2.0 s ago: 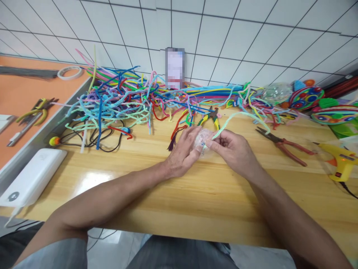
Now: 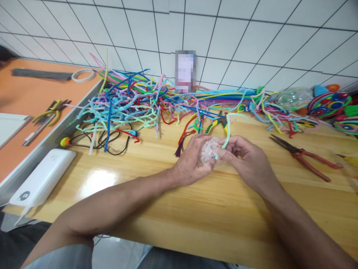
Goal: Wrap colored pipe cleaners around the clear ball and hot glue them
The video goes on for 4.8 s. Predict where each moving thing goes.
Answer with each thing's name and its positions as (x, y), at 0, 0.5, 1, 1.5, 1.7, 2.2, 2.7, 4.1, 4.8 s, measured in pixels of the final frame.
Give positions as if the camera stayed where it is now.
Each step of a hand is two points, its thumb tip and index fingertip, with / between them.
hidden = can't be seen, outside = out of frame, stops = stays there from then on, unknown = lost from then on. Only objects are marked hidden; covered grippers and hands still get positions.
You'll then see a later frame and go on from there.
light green pipe cleaner: (229, 122) (227, 126) (223, 128) (223, 129) (223, 129) (225, 129) (219, 128) (237, 130) (239, 129)
left hand: (214, 162)/(216, 140) (214, 161)/(214, 139) (213, 160)/(213, 138) (212, 159)/(214, 138) (211, 158)/(213, 138) (214, 163)/(214, 139) (213, 164)/(219, 140) (215, 169)/(217, 140) (219, 168)/(218, 139)
right hand: (217, 149)/(224, 152) (218, 148)/(220, 145) (217, 151)/(217, 142) (218, 153)/(217, 142) (218, 153)/(217, 142) (219, 149)/(218, 143) (216, 150)/(216, 139) (218, 150)/(215, 140) (219, 154)/(219, 151)

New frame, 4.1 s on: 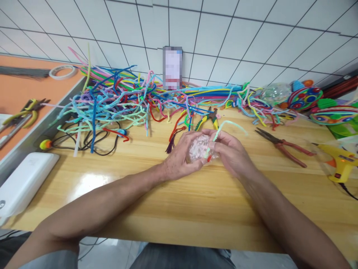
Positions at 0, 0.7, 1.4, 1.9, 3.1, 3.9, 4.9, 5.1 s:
clear plastic ball: (201, 149) (201, 150) (203, 153) stops
light green pipe cleaner: (223, 124) (224, 122) (226, 123) (231, 126) (234, 129) (237, 137) (240, 145) (241, 147)
left hand: (204, 162)/(205, 134) (207, 161)/(206, 134) (204, 162)/(210, 137) (207, 164)/(208, 141) (206, 167)/(210, 142) (207, 167)/(212, 140) (210, 169)/(212, 138) (209, 163)/(208, 137)
right hand: (207, 144)/(204, 135) (207, 147)/(207, 145) (205, 146)/(205, 139) (208, 144)/(206, 140) (206, 145)/(205, 142) (207, 147)/(207, 146) (209, 148)/(212, 150) (207, 149)/(211, 150)

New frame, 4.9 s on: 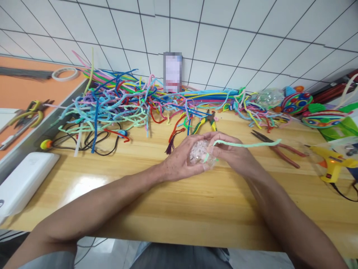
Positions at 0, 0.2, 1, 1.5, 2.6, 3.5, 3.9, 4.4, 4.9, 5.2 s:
light green pipe cleaner: (236, 145) (237, 147) (232, 146) (220, 136) (216, 134) (217, 136) (218, 137) (225, 137) (221, 135) (219, 136)
left hand: (208, 169)/(210, 138) (207, 162)/(207, 137) (209, 160)/(202, 136) (208, 166)/(210, 138) (208, 165)/(207, 138) (207, 170)/(206, 134) (203, 157)/(206, 135) (204, 153)/(205, 135) (204, 156)/(206, 136) (203, 157)/(206, 135)
right hand: (207, 148)/(211, 150) (205, 149)/(209, 150) (204, 148)/(209, 152) (209, 144)/(205, 146) (207, 146)/(207, 150) (209, 146)/(203, 141) (211, 142)/(204, 138) (215, 143)/(213, 142) (213, 140)/(210, 137) (212, 141)/(207, 136)

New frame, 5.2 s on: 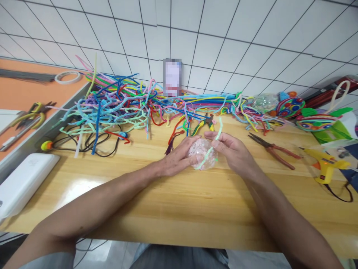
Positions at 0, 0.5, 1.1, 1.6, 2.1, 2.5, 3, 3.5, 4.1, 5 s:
light green pipe cleaner: (216, 138) (217, 139) (220, 141) (212, 142) (209, 143) (214, 146) (213, 148) (213, 142) (215, 142) (212, 143)
right hand: (210, 143)/(205, 138) (210, 142)/(205, 137) (212, 143)/(207, 139) (207, 143)/(203, 138) (205, 144)/(205, 142) (210, 138)/(210, 139) (209, 140)/(208, 137) (206, 142)/(206, 137) (209, 144)/(205, 137) (203, 147)/(201, 140)

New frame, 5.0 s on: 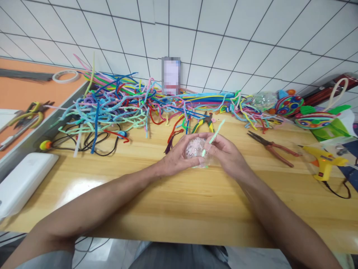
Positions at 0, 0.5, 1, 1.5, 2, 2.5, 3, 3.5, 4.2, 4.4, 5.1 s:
clear plastic ball: (199, 152) (200, 154) (204, 149) (208, 140) (208, 142) (210, 141) (210, 141) (203, 145) (199, 150) (198, 152) (201, 155)
light green pipe cleaner: (211, 141) (210, 145) (214, 148) (211, 144) (212, 144) (214, 146) (213, 145) (209, 149) (208, 147) (207, 147) (207, 155)
left hand: (204, 162)/(203, 136) (205, 168)/(206, 139) (200, 159)/(201, 132) (201, 154)/(196, 144) (202, 155)/(198, 146) (204, 157)/(196, 148) (202, 156)/(195, 148) (203, 160)/(199, 133) (203, 160)/(201, 133) (204, 162)/(202, 136) (207, 169)/(209, 137)
right hand: (203, 146)/(200, 139) (205, 143)/(202, 138) (210, 133)/(202, 136) (216, 129)/(203, 128) (215, 131)/(204, 130) (215, 133)/(209, 129) (217, 132)/(208, 128) (214, 135)/(210, 133) (203, 146)/(201, 137) (204, 145)/(201, 138) (206, 145)/(207, 143)

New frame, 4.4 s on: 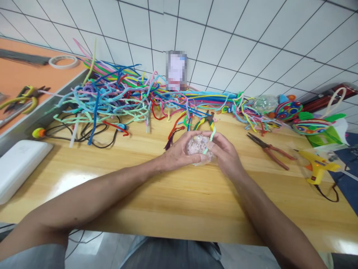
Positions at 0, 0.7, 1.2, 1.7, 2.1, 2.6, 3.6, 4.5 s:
clear plastic ball: (200, 149) (203, 152) (204, 151) (201, 148) (203, 152) (204, 155) (211, 149) (217, 144)
light green pipe cleaner: (209, 145) (209, 153) (210, 152) (208, 156) (208, 159) (210, 155) (212, 165) (216, 151)
left hand: (205, 160)/(204, 134) (208, 167)/(212, 135) (209, 169)/(208, 134) (206, 167)/(205, 133) (207, 169)/(212, 137) (204, 168)/(213, 142) (206, 176)/(205, 131) (201, 154)/(202, 136)
right hand: (206, 142)/(203, 136) (208, 143)/(210, 141) (219, 139)/(217, 142) (210, 158)/(213, 149) (209, 151)/(212, 152) (208, 156)/(213, 141) (224, 145)/(217, 135) (229, 137)/(215, 133)

